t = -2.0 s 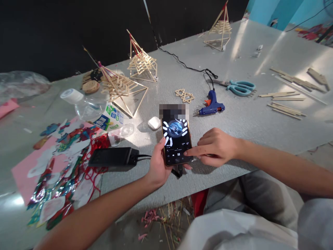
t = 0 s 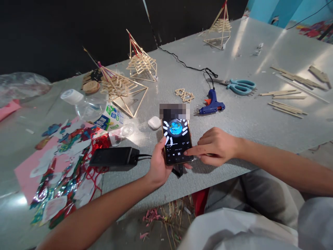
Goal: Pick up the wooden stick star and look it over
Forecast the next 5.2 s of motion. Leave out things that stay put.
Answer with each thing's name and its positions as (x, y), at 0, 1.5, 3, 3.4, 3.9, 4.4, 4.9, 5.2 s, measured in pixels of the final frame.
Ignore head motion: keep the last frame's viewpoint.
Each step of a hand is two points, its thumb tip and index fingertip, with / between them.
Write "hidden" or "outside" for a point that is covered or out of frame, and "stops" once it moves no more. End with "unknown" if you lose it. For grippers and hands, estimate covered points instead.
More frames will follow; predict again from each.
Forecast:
left hand: (167, 136)/(183, 134) (167, 136)/(184, 135) (174, 150)/(180, 134) (173, 149)/(178, 129) (169, 145)/(178, 127) stops
right hand: (198, 155)/(185, 155) (198, 155)/(185, 155) (201, 145)/(189, 145) (204, 144)/(196, 149) (203, 139)/(194, 141) (203, 137)/(192, 137) stops

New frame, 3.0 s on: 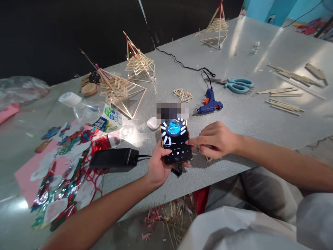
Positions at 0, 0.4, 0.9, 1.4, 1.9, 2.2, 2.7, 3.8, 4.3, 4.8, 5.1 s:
smartphone: (175, 135) (175, 135) (175, 135) (175, 135) (175, 136) (175, 136) (175, 134) (176, 135) (176, 135) (182, 136) (182, 136)
left hand: (173, 149)/(179, 134) (172, 149)/(176, 129) (168, 145)/(176, 127) (166, 143)/(176, 128) (166, 142)/(176, 128) (166, 143)/(176, 128) (165, 143)/(177, 130) (166, 143)/(176, 127) (167, 143)/(177, 129) (172, 147)/(182, 136) (173, 147)/(182, 135)
right hand: (199, 144)/(187, 144) (202, 143)/(195, 148) (201, 139)/(192, 140) (201, 136)/(191, 136) (202, 136)/(190, 135) (202, 136)/(190, 136) (197, 146)/(185, 144) (195, 134)/(183, 119) (197, 137)/(183, 123) stops

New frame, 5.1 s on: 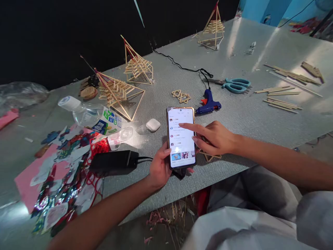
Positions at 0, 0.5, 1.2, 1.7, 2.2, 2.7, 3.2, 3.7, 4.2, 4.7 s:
left hand: (172, 148)/(182, 137) (170, 148)/(178, 130) (168, 147)/(176, 130) (168, 147)/(176, 131) (172, 146)/(177, 130) (170, 146)/(175, 129) (169, 147)/(174, 129) (164, 145)/(176, 129) stops
right hand: (194, 138)/(181, 124) (198, 135)/(185, 124) (198, 157)/(184, 153) (197, 156)/(184, 152) (198, 139)/(186, 134) (199, 139)/(189, 138) (202, 135)/(190, 134) stops

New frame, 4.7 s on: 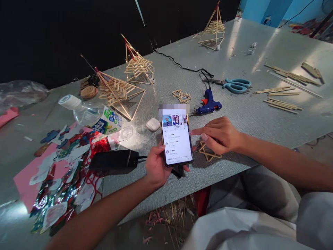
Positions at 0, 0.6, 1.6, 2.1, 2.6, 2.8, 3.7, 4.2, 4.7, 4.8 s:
left hand: (166, 144)/(177, 128) (173, 152)/(175, 128) (173, 152)/(177, 130) (173, 151)/(176, 129) (173, 153)/(176, 130) (174, 153)/(178, 132) (170, 141)/(180, 131) (165, 139)/(182, 137) (165, 139)/(181, 130) (165, 138)/(181, 131)
right hand: (203, 135)/(190, 135) (202, 136)/(188, 133) (200, 135)/(186, 129) (201, 135)/(189, 133) (201, 136)/(190, 135) (202, 136)/(191, 136) (201, 138)/(191, 137) (198, 152)/(187, 150) (198, 139)/(187, 136) (198, 139)/(187, 136)

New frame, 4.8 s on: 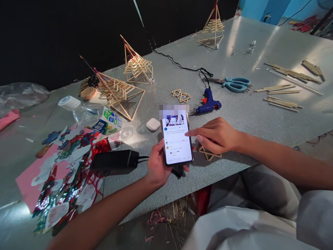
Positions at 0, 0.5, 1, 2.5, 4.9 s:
right hand: (198, 138)/(186, 136) (198, 138)/(186, 136) (197, 133)/(184, 128) (196, 149)/(181, 144) unknown

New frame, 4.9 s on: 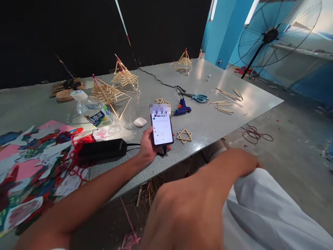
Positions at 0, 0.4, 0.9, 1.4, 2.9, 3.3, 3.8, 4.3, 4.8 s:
smartphone: (162, 126) (162, 126) (162, 127) (162, 129) (162, 129) (162, 130) (163, 129) (162, 129) (150, 130)
left hand: (154, 126)/(165, 123) (154, 126)/(164, 122) (154, 129)/(164, 126) (153, 130)/(164, 127) (156, 130)/(163, 127) (155, 132)/(163, 128) (156, 130)/(164, 126) (156, 130)/(165, 129) (145, 128)/(155, 128)

